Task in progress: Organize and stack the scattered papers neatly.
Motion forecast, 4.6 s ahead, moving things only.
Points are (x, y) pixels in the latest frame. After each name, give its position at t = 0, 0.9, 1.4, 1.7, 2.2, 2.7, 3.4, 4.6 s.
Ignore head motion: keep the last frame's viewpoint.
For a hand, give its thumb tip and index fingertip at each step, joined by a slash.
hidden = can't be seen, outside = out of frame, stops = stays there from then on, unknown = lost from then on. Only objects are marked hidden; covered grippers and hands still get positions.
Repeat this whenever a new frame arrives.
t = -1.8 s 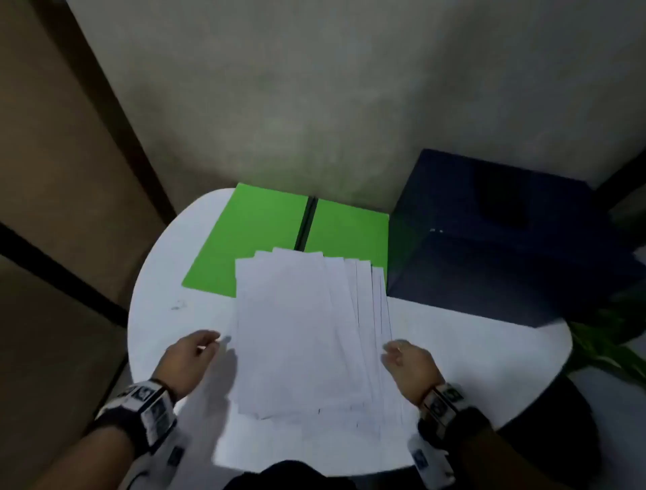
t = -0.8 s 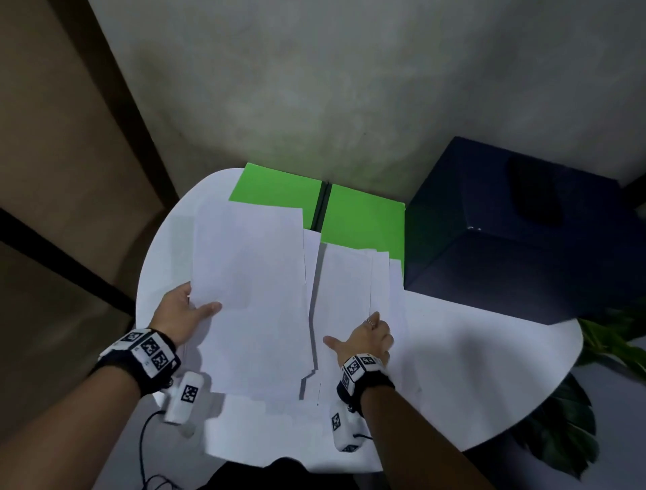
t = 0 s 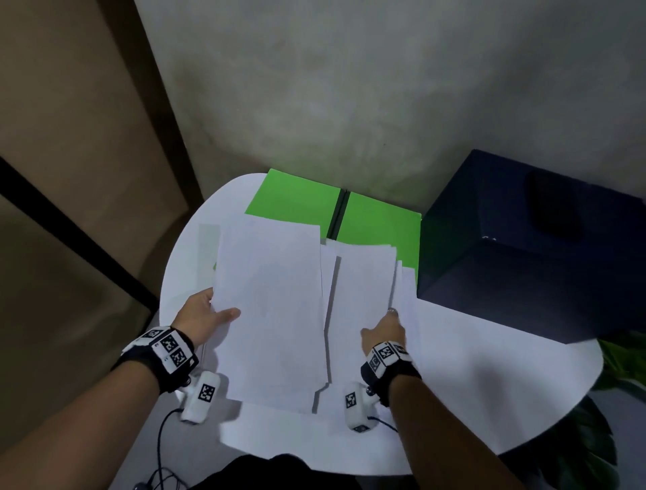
stack of white papers: (273, 308) (304, 334) (299, 334) (294, 331) (304, 349) (316, 340) (307, 339) (309, 342)
few white paper sheets: (360, 308) (375, 324) (371, 319) (426, 255) (334, 320) hidden hidden hidden
few white paper sheets: hidden hidden hidden hidden hidden (394, 324) (390, 301) hidden
left hand: (240, 311)/(237, 299) (270, 322)/(260, 308) (263, 324)/(255, 310) (258, 334)/(257, 316) (268, 301)/(259, 304) (278, 325)/(259, 320) (266, 342)/(262, 319) (271, 331)/(260, 320)
right hand: (367, 329)/(386, 314) (369, 326)/(393, 314) (369, 327)/(395, 323) (447, 281)/(460, 276) (374, 325)/(392, 309) (376, 334)/(412, 324) (394, 312)/(408, 308) (375, 329)/(410, 316)

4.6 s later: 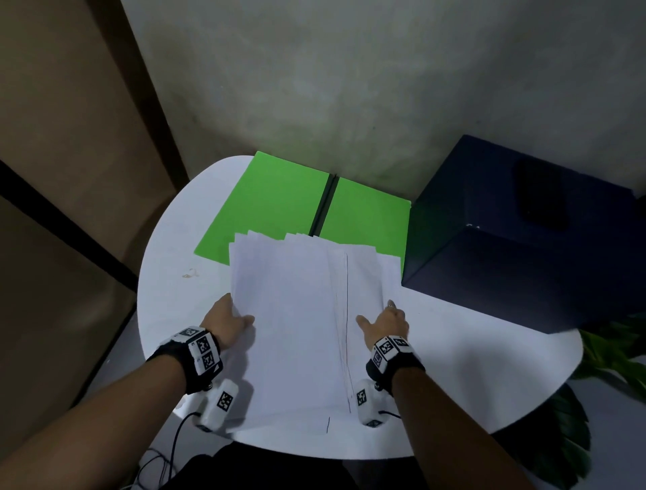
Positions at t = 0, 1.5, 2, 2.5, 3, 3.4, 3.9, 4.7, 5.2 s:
stack of white papers: (291, 328) (321, 299) (303, 317) (326, 211) (306, 238) (264, 232) (249, 228) (256, 337) (285, 320)
few white paper sheets: hidden hidden hidden (328, 348) (328, 348) (328, 348) (334, 337) (340, 267) hidden
left hand: (252, 317)/(241, 305) (244, 278)/(262, 303) (266, 310)/(258, 294) (261, 244)/(260, 226) (260, 252)/(257, 246) (229, 252)/(228, 249) (218, 248)/(218, 249) (239, 297)/(231, 317) (242, 314)/(223, 315)
right hand: (358, 317)/(394, 304) (369, 285)/(387, 274) (344, 323)/(369, 307) (379, 240)/(387, 238) (336, 320)/(391, 309) (327, 334)/(378, 320) (328, 333)/(369, 318) (393, 275)/(393, 278) (360, 318)/(393, 317)

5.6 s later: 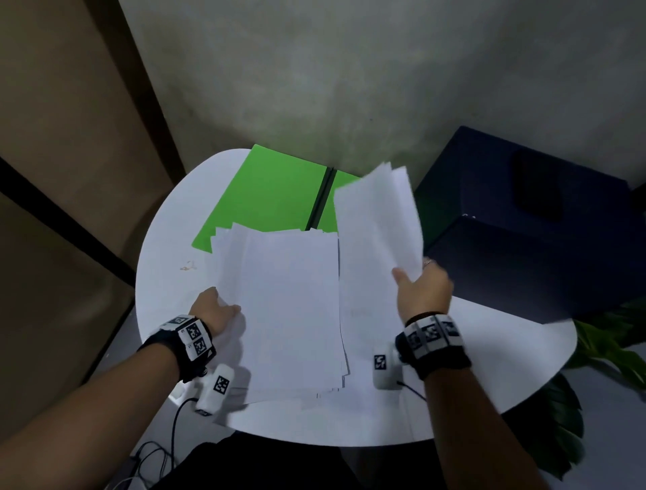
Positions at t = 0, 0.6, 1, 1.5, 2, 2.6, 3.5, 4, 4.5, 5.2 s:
stack of white papers: (281, 311) (278, 315) (277, 313) (277, 314) (277, 312) (284, 316) (295, 252) (262, 208) (263, 276) (308, 330)
few white paper sheets: hidden (369, 303) (369, 303) (368, 301) (395, 256) hidden hidden hidden hidden hidden
few white paper sheets: hidden hidden hidden hidden hidden (363, 292) (363, 292) (363, 292) (370, 263) hidden
left hand: (237, 305)/(222, 304) (241, 289)/(224, 298) (242, 306)/(223, 305) (237, 307)/(222, 301) (238, 309)/(219, 296) (222, 276)/(225, 299) (251, 255)/(233, 223) (228, 233)/(222, 229) (234, 275)/(219, 290) (252, 279)/(252, 303)
right hand: (397, 270)/(409, 267) (329, 305)/(351, 290) (360, 315)/(396, 314) (368, 312)/(394, 310) (438, 247)/(443, 245) (343, 304)/(356, 295) (341, 249)/(365, 217) (325, 325)/(387, 308) (380, 283)/(392, 274) (364, 337)/(369, 344)

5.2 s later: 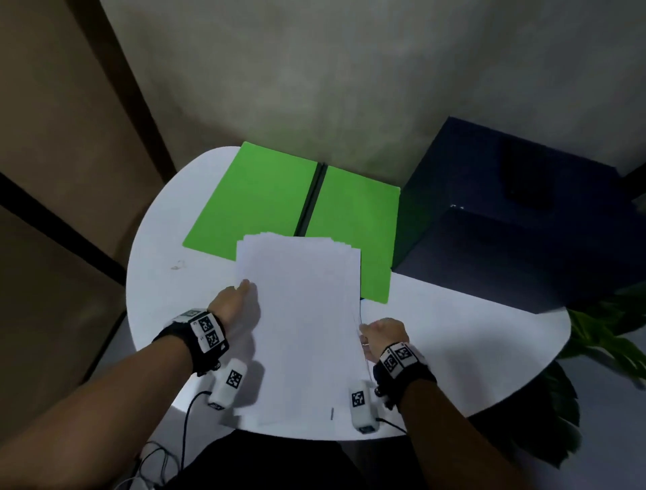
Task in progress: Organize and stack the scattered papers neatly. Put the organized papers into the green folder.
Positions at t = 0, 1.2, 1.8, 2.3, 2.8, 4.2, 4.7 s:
stack of white papers: (301, 325) (320, 249) (325, 251) (326, 246) (327, 253) (327, 252) (323, 260)
left hand: (243, 277)/(245, 300) (274, 251)/(250, 220) (281, 226)/(256, 203) (266, 179)/(256, 171) (298, 231)/(273, 202) (289, 213)/(273, 190) (297, 238)/(283, 207)
right hand: (357, 331)/(362, 338) (364, 263)/(386, 230) (388, 214)/(412, 188) (408, 204)/(419, 187) (360, 246)/(380, 228) (370, 240)/(379, 238) (399, 209)/(407, 199)

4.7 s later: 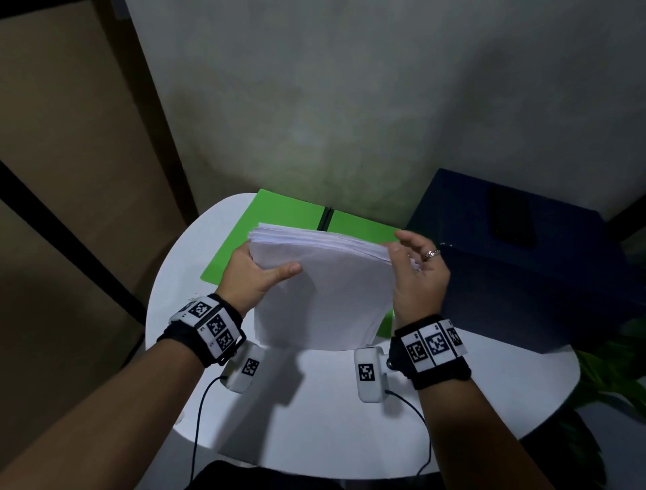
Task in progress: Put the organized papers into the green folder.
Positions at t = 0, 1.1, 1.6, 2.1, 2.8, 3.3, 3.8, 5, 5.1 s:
stack of white papers: (323, 287) (329, 287) (330, 288) (331, 288) (329, 287) (332, 290) (343, 283) (331, 311) (329, 311)
left hand: (301, 267)/(290, 242) (290, 265)/(287, 252) (274, 225)/(277, 220) (295, 252)/(287, 235) (300, 265)/(287, 242) (307, 277)/(294, 254) (330, 258)/(318, 189) (274, 291)/(274, 253) (279, 290)/(287, 257)
right hand: (388, 244)/(394, 235) (370, 275)/(378, 269) (400, 255)/(402, 249) (366, 281)/(378, 279) (371, 279)/(384, 265) (366, 273)/(394, 250) (351, 255)/(362, 254) (401, 311)/(405, 287) (401, 311)/(401, 290)

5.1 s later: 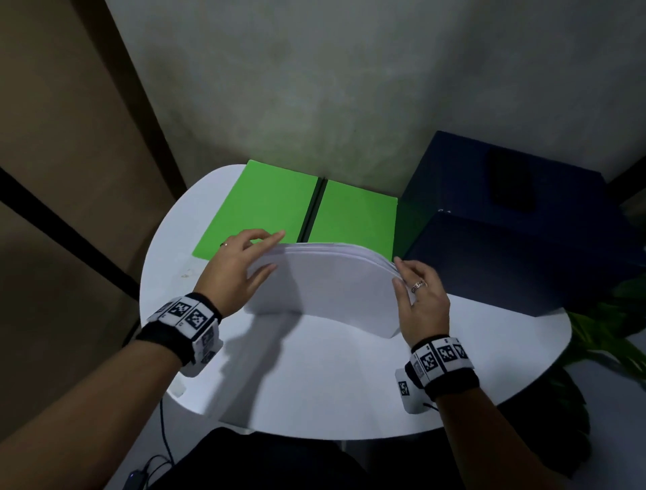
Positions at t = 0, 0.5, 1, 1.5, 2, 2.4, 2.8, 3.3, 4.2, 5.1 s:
stack of white papers: (325, 283) (324, 292) (327, 299) (362, 236) (341, 267) (349, 265) (351, 268) (348, 264) (357, 264) (337, 289)
left hand: (273, 263)/(279, 229) (274, 270)/(283, 252) (314, 284)/(309, 264) (306, 242)/(302, 234) (270, 230)/(287, 224) (273, 207)/(298, 195) (318, 235)/(295, 195) (274, 197)/(291, 191) (341, 235)/(299, 148) (278, 275)/(268, 258)
right hand: (398, 280)/(398, 259) (386, 285)/(390, 261) (380, 292)/(385, 293) (394, 248)/(418, 233) (375, 279)/(395, 263) (373, 282)/(397, 259) (377, 275)/(404, 253) (378, 270)/(411, 243) (377, 256)/(391, 245) (395, 299)/(412, 290)

